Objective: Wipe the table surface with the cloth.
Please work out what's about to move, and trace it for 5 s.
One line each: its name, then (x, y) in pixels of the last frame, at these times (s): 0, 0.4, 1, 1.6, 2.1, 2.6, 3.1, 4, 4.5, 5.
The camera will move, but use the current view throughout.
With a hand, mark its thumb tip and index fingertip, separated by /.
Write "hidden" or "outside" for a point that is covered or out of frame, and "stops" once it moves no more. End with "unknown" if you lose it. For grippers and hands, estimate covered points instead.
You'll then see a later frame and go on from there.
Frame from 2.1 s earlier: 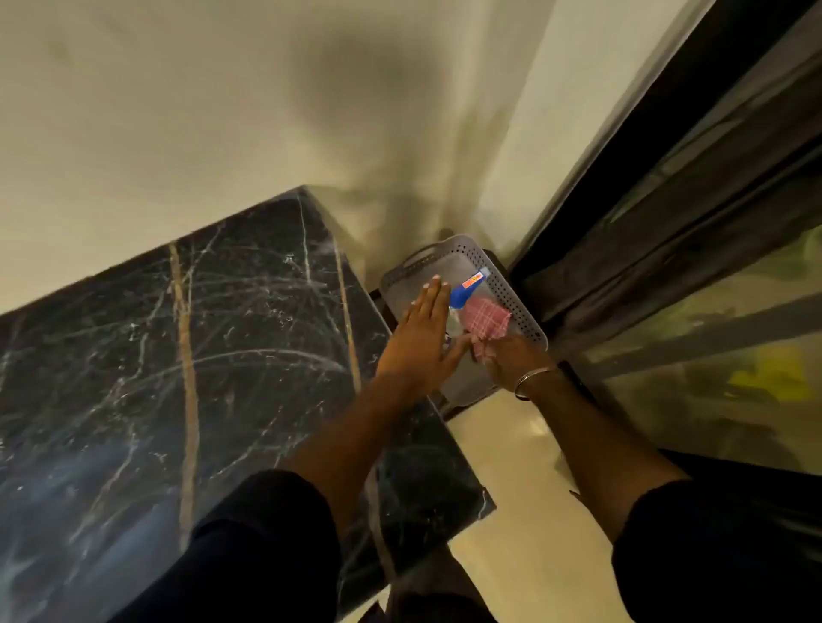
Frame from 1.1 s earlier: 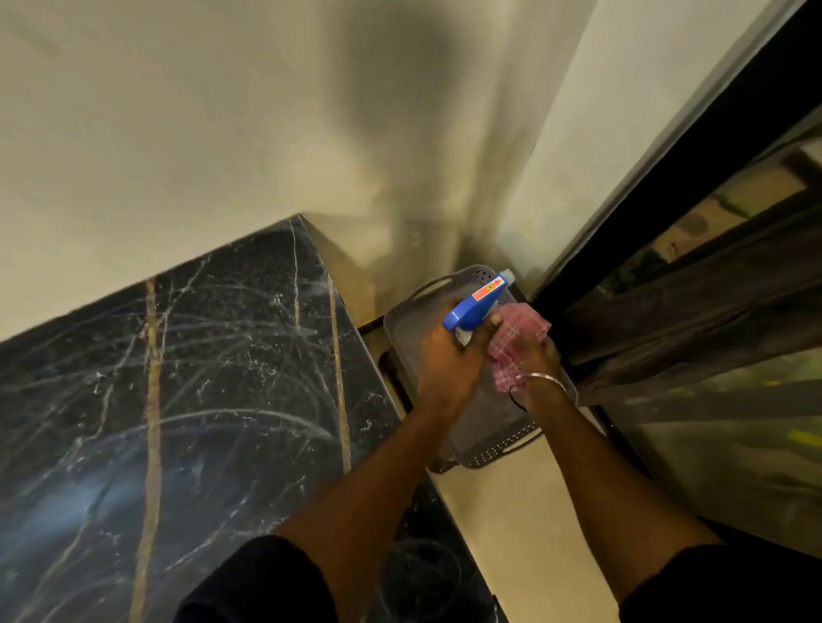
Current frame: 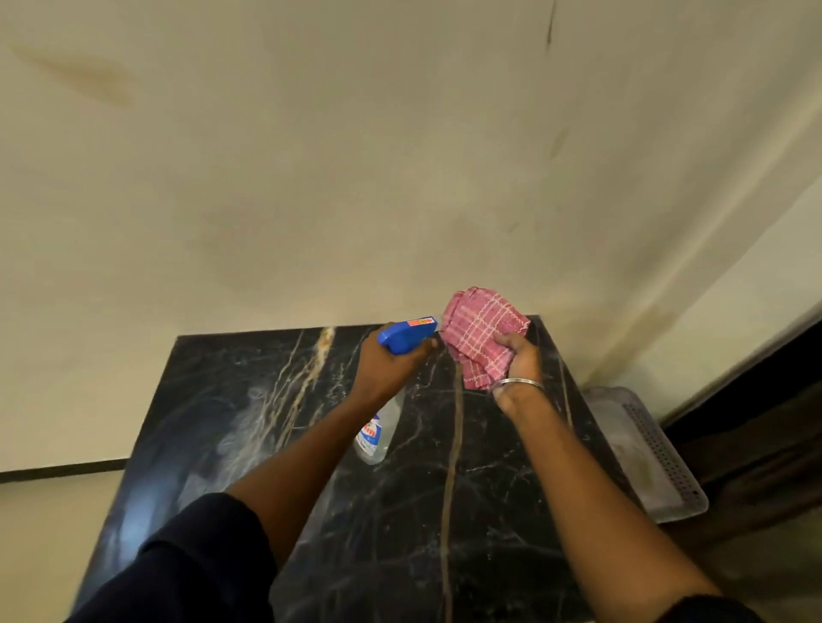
clear spray bottle with blue trigger head: (388, 398) (303, 419) (246, 430) (151, 441) (131, 428) (90, 426) (114, 416) (106, 442) (63, 468) (95, 474)
pink checked cloth: (482, 334) (406, 341) (336, 346) (251, 340) (209, 339) (138, 326) (238, 319) (234, 338) (140, 362) (197, 368)
left hand: (432, 341)/(420, 345) (341, 354)/(328, 353) (284, 355)/(271, 358) (193, 366)/(189, 376) (177, 352)/(167, 360) (142, 347)/(132, 365) (163, 344)/(154, 352) (159, 370)/(147, 374) (121, 390)/(106, 399) (150, 396)/(138, 398)
right hand: (491, 339)/(490, 333) (422, 344)/(417, 338) (366, 347)/(359, 345) (289, 347)/(298, 333) (228, 377)/(255, 354) (161, 367)/(162, 344) (263, 348)/(280, 331) (262, 371)/(276, 351) (149, 407)/(171, 377) (226, 403)/(240, 376)

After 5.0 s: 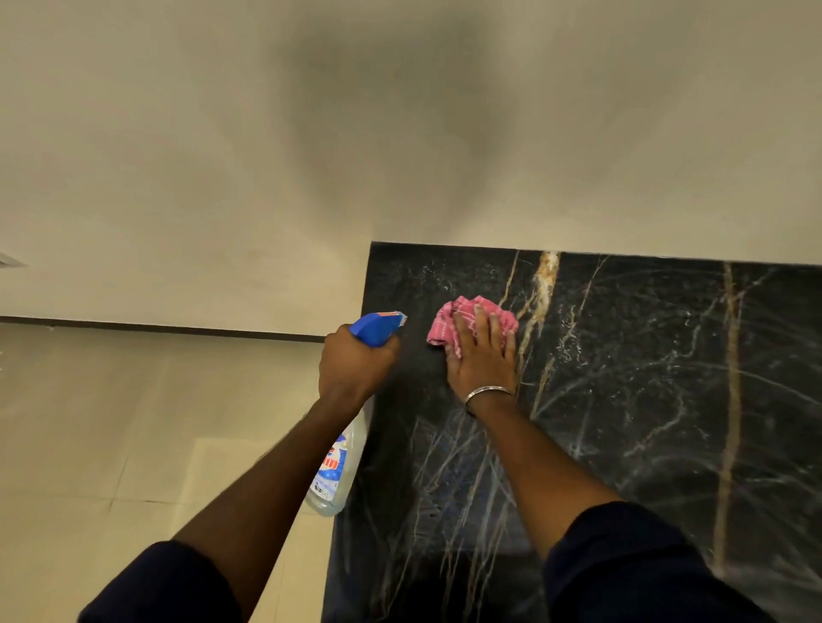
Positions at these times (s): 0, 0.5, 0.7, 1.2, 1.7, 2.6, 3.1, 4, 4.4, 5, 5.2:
clear spray bottle with blue trigger head: (349, 419) (349, 446) (329, 453) (321, 454) (282, 474) (275, 501) (274, 493) (273, 517) (268, 529) (260, 564) (277, 571)
pink checked cloth: (471, 325) (459, 335) (402, 341) (501, 357) (371, 379) (409, 392) (440, 408) (403, 434) (461, 445) (388, 463) (476, 464)
left hand: (391, 336)/(376, 335) (386, 359)/(372, 360) (372, 360)/(355, 369) (374, 372)/(359, 368) (337, 384)/(322, 390) (332, 415)/(318, 416) (337, 413)/(322, 411) (332, 433)/(318, 428) (327, 438)/(313, 437) (312, 467)/(298, 467) (329, 475)/(313, 475)
right hand: (452, 343)/(460, 309) (432, 358)/(449, 321) (375, 373)/(378, 337) (477, 376)/(490, 339) (353, 405)/(370, 370) (395, 412)/(420, 379) (430, 435)/(450, 395) (392, 468)/(412, 426) (434, 468)/(472, 442) (380, 501)/(398, 453) (460, 495)/(489, 456)

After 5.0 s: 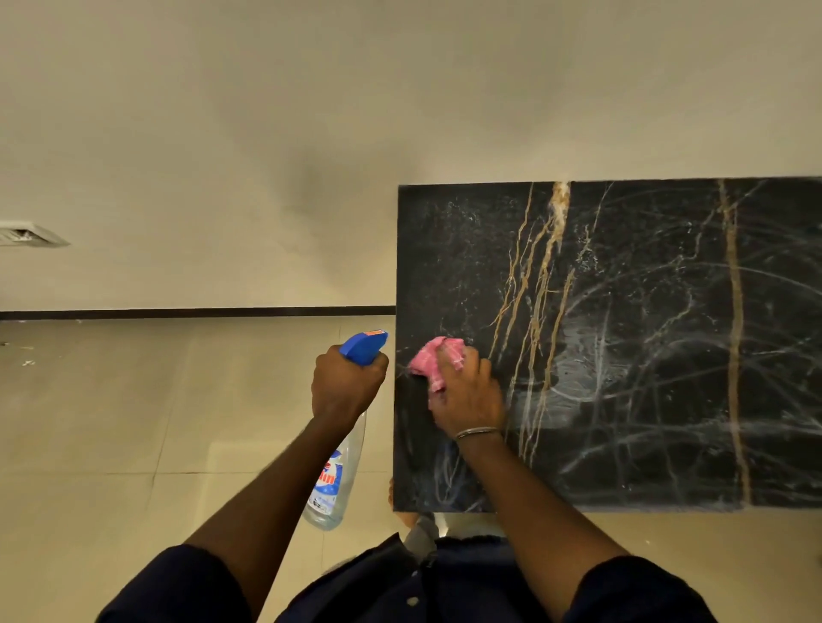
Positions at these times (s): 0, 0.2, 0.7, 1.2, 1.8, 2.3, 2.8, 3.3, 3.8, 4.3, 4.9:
clear spray bottle with blue trigger head: (342, 435) (359, 438) (351, 461) (346, 471) (327, 491) (346, 498) (337, 525) (370, 515) (401, 514) (449, 494) (467, 484)
pink checked cloth: (438, 361) (516, 356) (415, 375) (489, 388) (409, 414) (513, 429) (411, 456) (543, 458) (478, 440) (592, 429) (580, 397)
left hand: (378, 355)/(364, 358) (393, 359)/(379, 362) (389, 381)/(375, 387) (391, 394)/(378, 394) (371, 411)/(360, 417) (395, 418)/(380, 417) (385, 440)/(372, 444) (425, 437)/(409, 430) (459, 433)/(441, 426) (501, 417)/(481, 406) (507, 399)/(488, 395)
right hand: (434, 393)/(445, 353) (504, 384)/(526, 349) (402, 402)/(425, 368) (481, 418)/(500, 379) (389, 455)/(413, 414) (499, 459)/(526, 424) (390, 493)/(412, 452) (530, 493)/(557, 453) (470, 473)/(478, 429) (564, 456)/(598, 425) (576, 426)/(591, 388)

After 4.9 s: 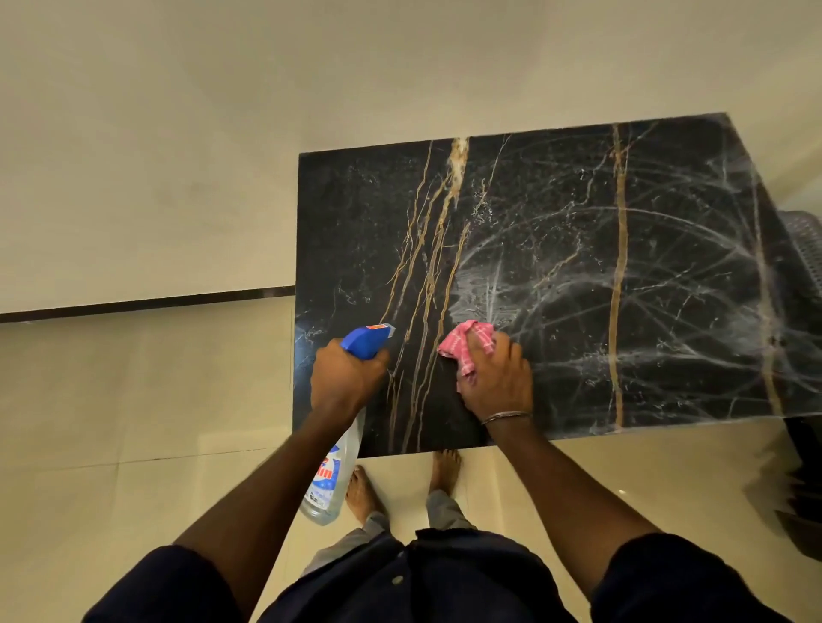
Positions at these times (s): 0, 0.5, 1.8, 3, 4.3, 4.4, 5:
clear spray bottle with blue trigger head: (340, 429) (347, 425) (316, 366) (289, 332) (306, 283) (309, 280) (311, 261)
pink checked cloth: (467, 344) (399, 333) (446, 293) (389, 259) (429, 208) (449, 204) (370, 184)
left hand: (379, 348)/(364, 346) (387, 337)/(367, 345) (362, 289)/(348, 288) (334, 259)/(319, 260) (343, 220)/(331, 220) (347, 218)/(334, 219) (344, 193)/(329, 197)
right hand: (464, 371)/(478, 334) (390, 361)/(397, 325) (438, 318)/(456, 283) (375, 279)/(399, 252) (408, 225)/(427, 196) (427, 219)/(449, 191) (353, 204)/(358, 171)

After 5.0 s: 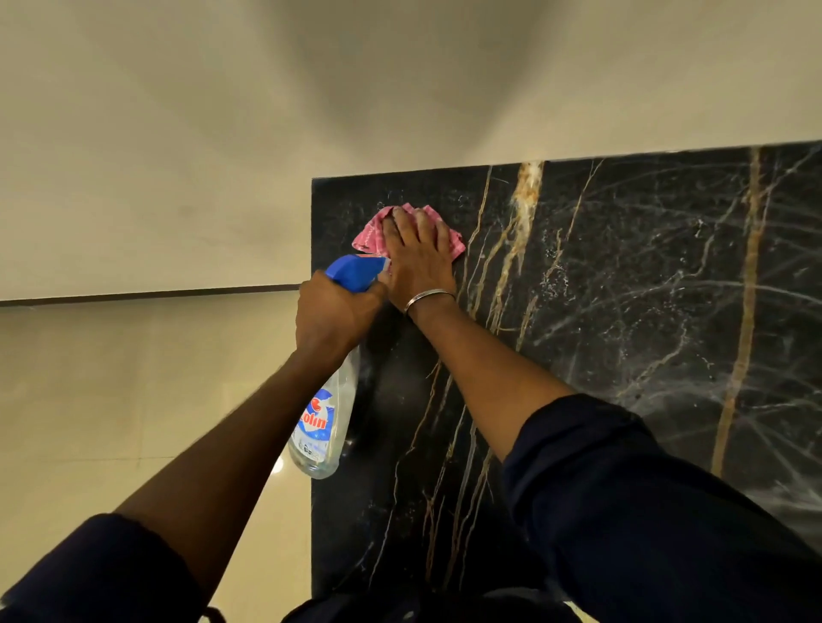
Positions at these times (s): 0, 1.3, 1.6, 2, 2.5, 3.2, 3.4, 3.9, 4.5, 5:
clear spray bottle with blue trigger head: (331, 372) (412, 372) (420, 389) (421, 410) (441, 414) (450, 430) (453, 435) (450, 465) (465, 483) (461, 514)
pink checked cloth: (407, 235) (562, 219) (591, 225) (489, 269) (622, 263) (591, 300) (643, 303) (508, 358) (622, 363) (535, 411)
left hand: (375, 276)/(354, 274) (459, 276)/(432, 271) (467, 289)/(442, 285) (470, 308)/(444, 303) (492, 316)/(469, 312) (498, 324)/(478, 320) (504, 329)/(480, 322) (498, 359)/(479, 362) (519, 381)/(500, 378) (529, 419)/(508, 419)
right hand: (384, 263)/(391, 215) (538, 241)/(554, 200) (566, 241)/(592, 209) (472, 301)/(480, 260) (598, 280)/(627, 251) (581, 325)/(600, 289) (628, 321)/(660, 292) (481, 391)/(496, 354) (602, 385)/(626, 362) (509, 435)/(523, 404)

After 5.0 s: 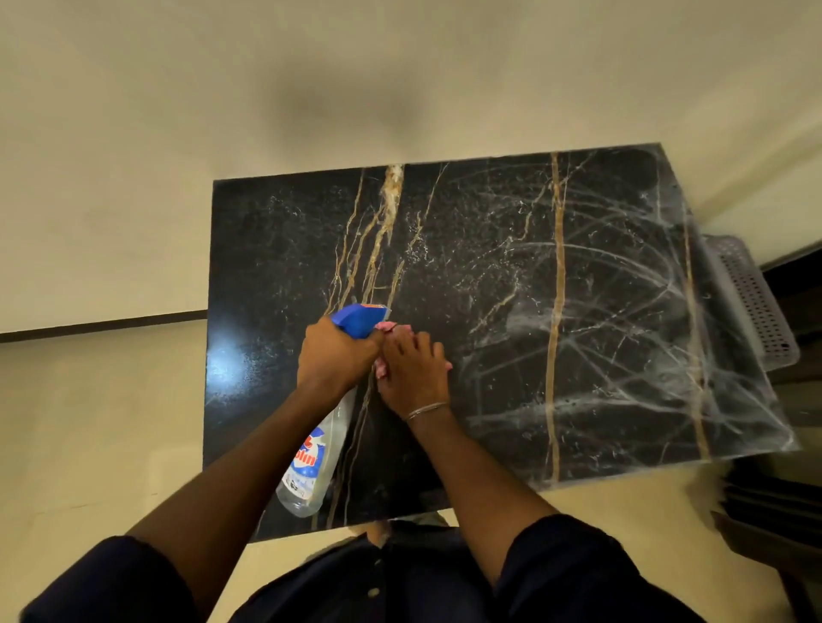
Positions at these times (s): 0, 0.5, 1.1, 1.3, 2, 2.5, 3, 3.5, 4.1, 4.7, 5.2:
clear spray bottle with blue trigger head: (325, 415) (313, 441) (305, 486) (302, 490) (301, 509) (313, 523) (384, 517) (406, 513) (429, 501) (428, 480) (392, 437)
pink checked cloth: (402, 347) (443, 347) (469, 374) (475, 378) (495, 421) (406, 460) (547, 449) (474, 440) (553, 403) (549, 372) (457, 357)
left hand: (378, 331)/(363, 334) (368, 351)/(353, 351) (361, 391)/(343, 385) (358, 395)/(341, 390) (362, 415)/(344, 404) (377, 430)/(361, 420) (448, 431)/(430, 415) (463, 420)/(450, 414) (476, 407)/(456, 399) (470, 384)/(453, 380) (440, 347)/(424, 348)
right hand: (383, 371)/(391, 341) (435, 367)/(448, 344) (463, 396)/(478, 369) (462, 397)/(481, 375) (479, 446)/(502, 419) (395, 493)/(406, 454) (538, 474)/(556, 440) (461, 469)/(466, 428) (543, 428)/(560, 398) (543, 400)/(556, 369) (445, 383)/(460, 350)

